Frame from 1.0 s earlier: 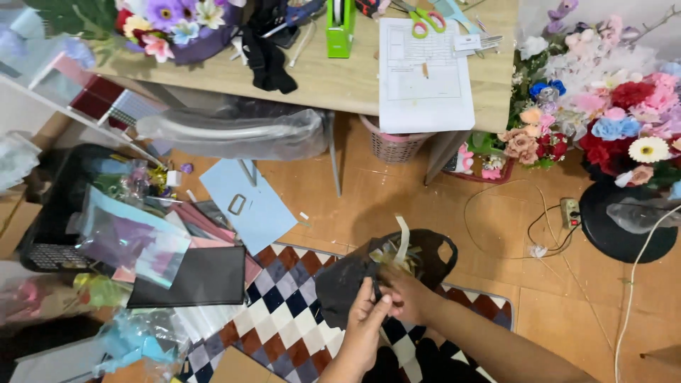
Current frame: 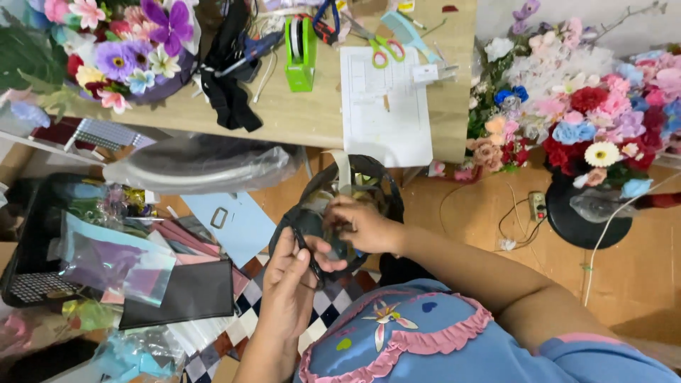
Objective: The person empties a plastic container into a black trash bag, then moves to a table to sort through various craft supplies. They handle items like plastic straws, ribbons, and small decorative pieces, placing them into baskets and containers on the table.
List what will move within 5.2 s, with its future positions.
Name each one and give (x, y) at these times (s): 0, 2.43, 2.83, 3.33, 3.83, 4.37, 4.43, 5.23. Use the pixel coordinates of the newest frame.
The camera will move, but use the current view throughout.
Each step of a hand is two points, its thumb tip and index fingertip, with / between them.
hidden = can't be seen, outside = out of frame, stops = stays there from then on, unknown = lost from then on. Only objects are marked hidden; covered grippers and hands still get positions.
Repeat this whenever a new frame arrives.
black plastic trash bag: (335, 213) (311, 57) (322, 47) stops
small clear packet with white label: (429, 72) (429, 72) (429, 72) (431, 65) (402, 32) outside outside outside
left hand: (303, 250)/(310, 227) outside outside (411, 23)/(414, 22) (394, 30)/(393, 28) (400, 10)/(397, 12) (402, 7)/(398, 9) (409, 9)/(403, 7)
right hand: (341, 231)/(326, 229) (318, 63)/(314, 63) (441, 22)/(438, 10) (434, 76)/(431, 57) (421, 9)/outside outside outside outside

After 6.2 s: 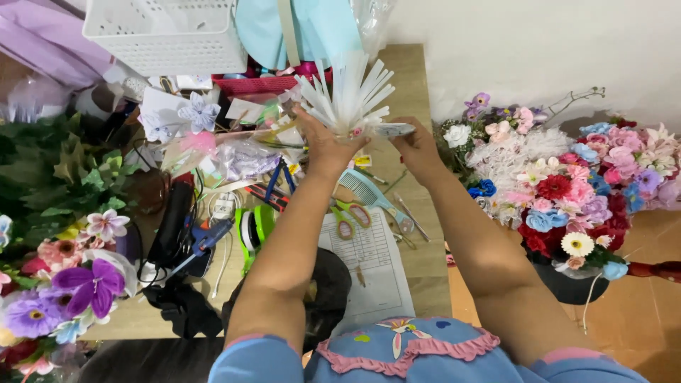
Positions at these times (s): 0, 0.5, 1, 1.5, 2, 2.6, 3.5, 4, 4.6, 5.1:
small clear packet with white label: (387, 130) (356, 117) (357, 136) (394, 133) (373, 141) (363, 136) (356, 99) (366, 83) hidden hidden
clear container of white sticks: (343, 106) (344, 101) (350, 110) (385, 100) (366, 113) (356, 112) (346, 80) stops
clear jar stuffed with plastic bags: hidden (372, 35) (372, 35) (372, 35) (372, 35) (402, 65) (422, 70) (434, 117) (384, 188) (341, 233)
left hand: (368, 140)/(296, 106) (350, 130)/(296, 92) (366, 148)/(309, 109) (384, 143)/(326, 82) (382, 143)/(366, 116) (380, 142)/(357, 115) (367, 118)/(317, 95) (371, 120)/(323, 94) (392, 192)/(357, 153) (329, 237)/(307, 203)
right hand: (395, 135)/(391, 129) (363, 122)/(365, 122) (370, 149)/(377, 144) (409, 138)/(410, 135) (388, 142)/(388, 139) (395, 54)/(425, 71) (415, 92)/(430, 79) (407, 117)/(424, 109) (398, 186)/(410, 139) (353, 202)/(360, 181)

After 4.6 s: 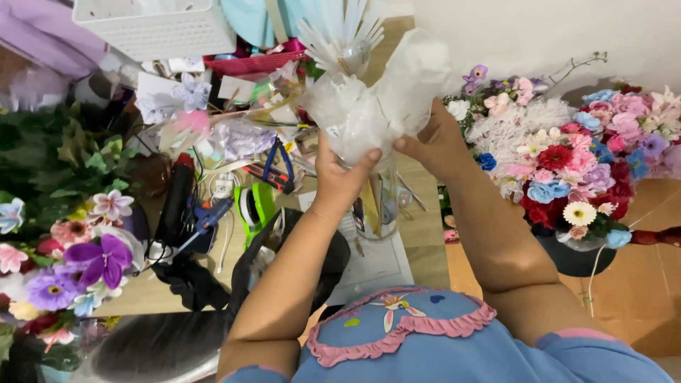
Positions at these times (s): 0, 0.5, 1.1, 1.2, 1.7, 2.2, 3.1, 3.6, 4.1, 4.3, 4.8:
clear jar stuffed with plastic bags: (372, 149) (267, 291) (223, 294) (217, 317) (242, 314) (261, 282) (333, 237) (351, 208) (364, 197) (352, 209) (426, 59)
left hand: (379, 151)/(344, 115) (315, 192)/(294, 162) (268, 204)/(216, 174) (249, 208)/(226, 164) (291, 198)/(273, 134) (327, 182)/(304, 152) (381, 217)/(332, 140) (387, 209)/(347, 145) (386, 205)/(345, 140) (382, 205)/(339, 142) (385, 143)/(324, 96)
right hand: (385, 144)/(394, 96) (340, 160)/(346, 140) (307, 242)/(304, 140) (302, 237)/(293, 152) (350, 221)/(295, 170) (337, 198)/(329, 128) (380, 152)/(388, 101) (404, 147)/(413, 104) (409, 153)/(409, 119) (408, 168)/(405, 127) (412, 109)/(438, 69)

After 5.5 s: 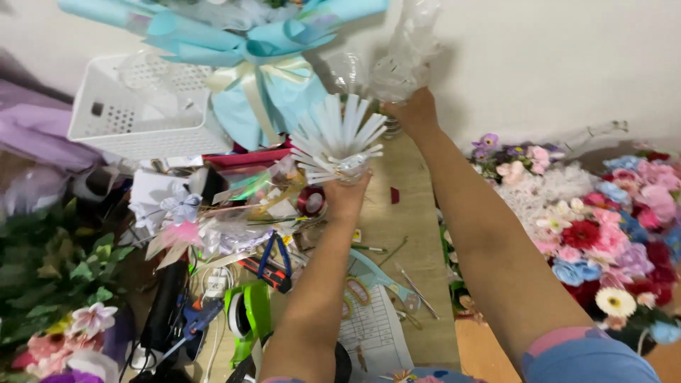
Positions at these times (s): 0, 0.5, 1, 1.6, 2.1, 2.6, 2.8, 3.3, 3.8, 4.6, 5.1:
small clear packet with white label: (349, 167) (354, 171) (263, 244) outside (90, 63) (99, 72) (102, 75) (88, 90) outside (392, 246) hidden
clear container of white sticks: (340, 144) (341, 151) (227, 220) outside (79, 54) (103, 78) (95, 88) (74, 87) outside (361, 224) (399, 132)
clear jar stuffed with plastic bags: (396, 87) (416, 82) (383, 169) (118, 79) (144, 82) (144, 88) (150, 85) (149, 81) (40, 109) (511, 258) (499, 149)
white perforated plastic basket: (147, 109) (147, 109) (147, 109) (147, 109) (147, 109) (169, 130) (158, 131) (152, 125) (31, 155) (445, 227) (448, 147)
left hand: (373, 170)/(335, 158) (375, 179)/(347, 168) (286, 255)/(275, 241) outside (119, 80)/(62, 82) (139, 102)/(107, 105) (136, 114)/(89, 116) (115, 122)/(78, 124) outside (375, 281)/(374, 269) (402, 182)/(382, 151)
right hand: (377, 98)/(410, 87) (400, 108)/(427, 79) (391, 189)/(422, 148) (114, 108)/(120, 74) (145, 118)/(161, 55) (153, 115)/(161, 62) (164, 120)/(171, 69) (161, 125)/(182, 78) (78, 162)/(97, 96) (469, 277)/(484, 242) (482, 186)/(493, 166)

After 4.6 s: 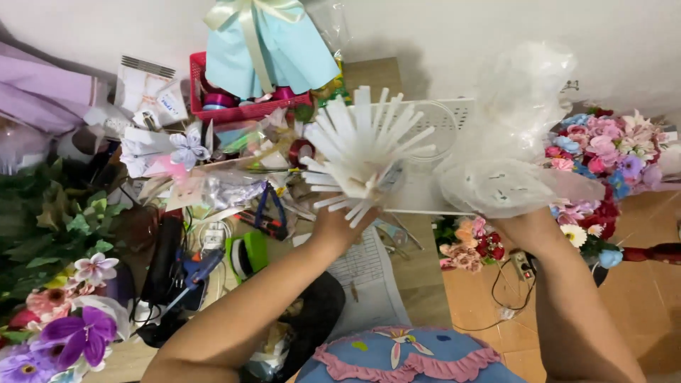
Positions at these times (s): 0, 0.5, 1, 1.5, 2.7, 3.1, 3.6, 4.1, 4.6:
black plastic trash bag: (303, 319) (303, 319) (303, 319) (303, 319) (303, 319) (303, 319) (303, 319) (277, 311) (286, 310)
clear container of white sticks: (362, 160) (385, 91) (377, 70) (376, 76) (347, 56) (341, 80) stops
clear jar stuffed with plastic bags: (495, 176) (480, 86) (459, 48) (455, 51) (418, 41) (385, 84) stops
white perforated plastic basket: (436, 160) (430, 102) (413, 89) (409, 96) (381, 83) (370, 80) (370, 87) (370, 93) (370, 99)
green and yellow snack packet: (334, 85) (334, 85) (334, 85) hidden (328, 143) (325, 137) (328, 145) stops
light blue comb: (387, 229) (387, 229) (387, 229) (387, 229) (387, 229) (387, 229) (387, 229) (387, 229) (354, 209)
left hand: (378, 209)/(375, 200) (391, 135)/(370, 109) (341, 116)/(337, 92) (335, 94)/(325, 82) (340, 171)/(342, 151) (340, 169)/(336, 133) (289, 253)/(271, 218) (257, 363)/(188, 355) (204, 379)/(206, 355)
right hand: (459, 200)/(470, 169) (463, 134)/(471, 116) (442, 102)/(458, 79) (445, 106)/(457, 88) (434, 83)/(434, 68) (417, 78)/(433, 66) (434, 217)/(433, 197) (407, 239)/(405, 222) (382, 238)/(385, 224)

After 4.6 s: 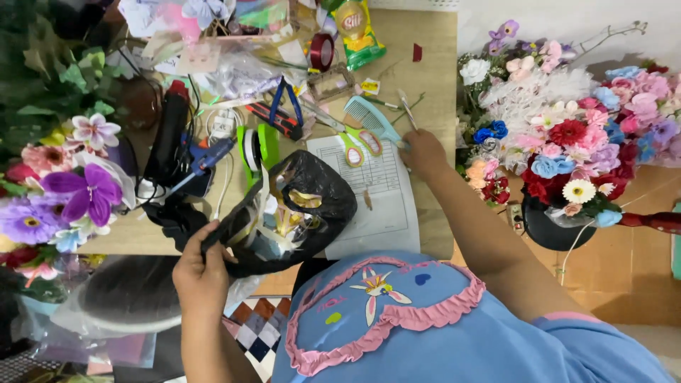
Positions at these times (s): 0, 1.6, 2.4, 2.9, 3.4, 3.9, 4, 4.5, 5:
black plastic trash bag: (287, 213) (274, 221) (311, 197) (314, 196) (324, 193) (324, 191) (323, 192) (316, 182) (326, 175)
light blue comb: (373, 119) outside stops
green and pink handled scissors: (353, 139) (391, 119) outside outside stops
thin wrapped plastic spoon: (408, 110) (408, 110) (408, 110) (413, 113) outside outside outside (405, 20) (349, 116)
left hand: (213, 245)/(215, 225) (200, 204)/(188, 179) (265, 187)/(263, 158) (273, 189)/(271, 161) (290, 178)/(296, 155) (294, 172)/(301, 151) (292, 176)/(297, 154) (299, 203)/(287, 171) (318, 161)/(297, 130)
right hand: (400, 152)/(405, 139) (403, 137)/(394, 117) outside (405, 111)/(413, 102) outside outside (457, 0)/outside (415, 44)/(416, 31) (375, 119)/(363, 99)

